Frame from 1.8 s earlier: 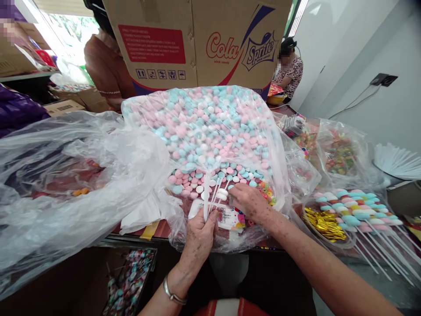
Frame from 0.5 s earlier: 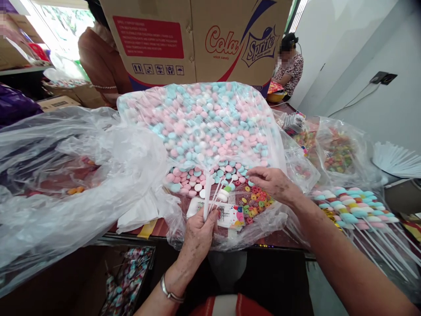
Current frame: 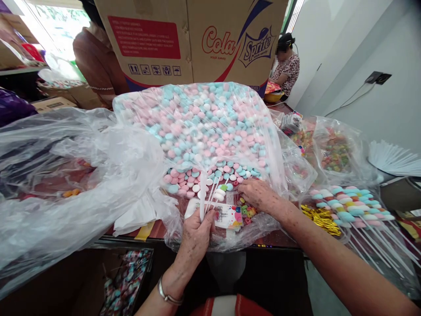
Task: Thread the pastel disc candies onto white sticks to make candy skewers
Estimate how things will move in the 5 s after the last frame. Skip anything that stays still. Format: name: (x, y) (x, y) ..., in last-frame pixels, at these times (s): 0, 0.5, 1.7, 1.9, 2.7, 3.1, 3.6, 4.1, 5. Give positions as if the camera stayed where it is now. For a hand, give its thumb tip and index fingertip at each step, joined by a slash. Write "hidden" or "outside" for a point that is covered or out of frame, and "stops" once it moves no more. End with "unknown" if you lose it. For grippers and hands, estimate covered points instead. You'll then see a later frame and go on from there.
green ring candy: (223, 188) (217, 185) (225, 189) (225, 188) (219, 192) (219, 195) (219, 195) (219, 195) (223, 197)
blue disc candy: hidden (228, 182) (231, 177) (229, 179) (222, 189) (221, 190) (221, 190) (222, 190) (225, 192)
right hand: (244, 193)/(241, 196) (230, 183)/(224, 183) (232, 178)/(229, 172) (231, 180)/(226, 172) (222, 196)/(212, 188) (249, 177)/(245, 175) (244, 185)/(244, 187) (236, 188)/(234, 189) (232, 181)/(228, 177)

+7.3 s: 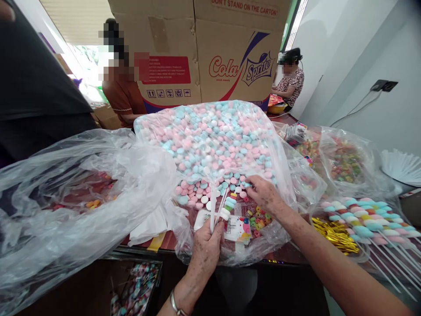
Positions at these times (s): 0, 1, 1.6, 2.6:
right hand: (250, 188)/(244, 184) (241, 200)/(237, 201) (241, 190)/(244, 187) (240, 194)/(235, 187)

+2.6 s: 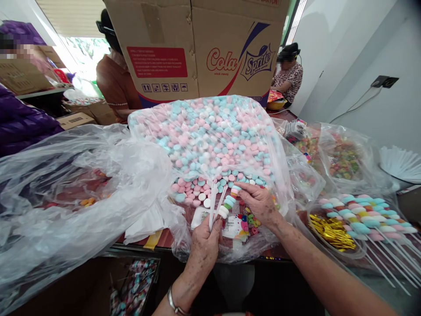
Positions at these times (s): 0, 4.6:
left hand: (221, 219)/(224, 226) (217, 218)/(220, 238)
right hand: (237, 192)/(232, 184) (251, 226)/(253, 244)

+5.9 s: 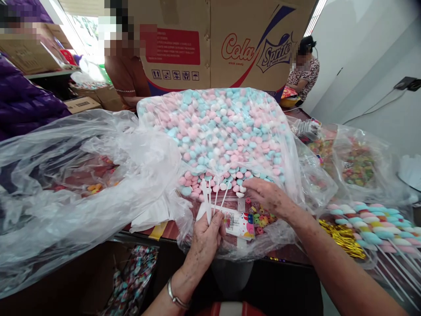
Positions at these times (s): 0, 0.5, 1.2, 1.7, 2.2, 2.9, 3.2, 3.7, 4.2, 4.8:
bunch of white sticks: (209, 203) (209, 203) (210, 202) (210, 203) (211, 203) (216, 202) (221, 204) (224, 203) (224, 204) (221, 202)
white disc candy: (240, 194) (240, 194) (239, 196) (242, 194) (243, 192) (242, 191) (249, 186) (248, 185) (244, 188) (235, 196)
left hand: (222, 210)/(221, 227) (223, 211)/(222, 228) (223, 212)/(223, 228) (223, 212)/(223, 229) (223, 212)/(224, 230) (226, 214)/(225, 233) (228, 215)/(227, 232) (229, 215)/(226, 234) (230, 215)/(225, 236) (228, 213)/(227, 231)
right hand: (250, 191)/(240, 190) (246, 191)/(241, 193) (240, 196)/(235, 196) (245, 193)/(245, 198) (247, 192)/(240, 190) (245, 195)/(237, 194) (249, 186)/(247, 181) (250, 185)/(247, 179) (245, 189)/(240, 180) (238, 200)/(229, 191)

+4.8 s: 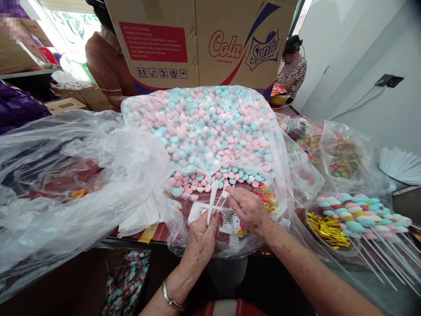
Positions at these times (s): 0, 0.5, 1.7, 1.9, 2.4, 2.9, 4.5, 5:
bunch of white sticks: (212, 202) (207, 201) (207, 201) (207, 201) (218, 207) (218, 204) (200, 204) (201, 203)
white disc candy: (225, 195) (220, 199) (221, 199) (221, 199) (229, 205) (228, 203) (216, 198) (216, 198)
right hand: (228, 199)/(219, 190) (248, 191)/(243, 192) unknown

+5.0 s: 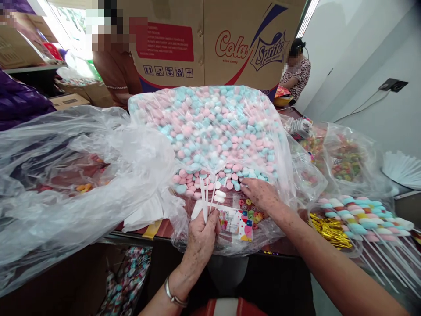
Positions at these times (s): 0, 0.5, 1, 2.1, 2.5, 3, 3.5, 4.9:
bunch of white sticks: (205, 200) (206, 201) (206, 202) (218, 203) (217, 202) (215, 202) (210, 197) (220, 204)
white disc candy: (220, 196) (221, 197) (221, 197) (229, 201) (228, 201) (226, 201) (222, 200) (230, 204)
pink disc candy: hidden (242, 185) (237, 188) (241, 181) (238, 183) (233, 190) (229, 188) (238, 194)
right hand: (243, 186)/(242, 186) (243, 185)/(237, 185) (237, 191)/(235, 192) (243, 182)/(244, 179) (238, 185)/(235, 179) (235, 194)/(228, 186) (251, 187)/(242, 183) (247, 188)/(245, 184)

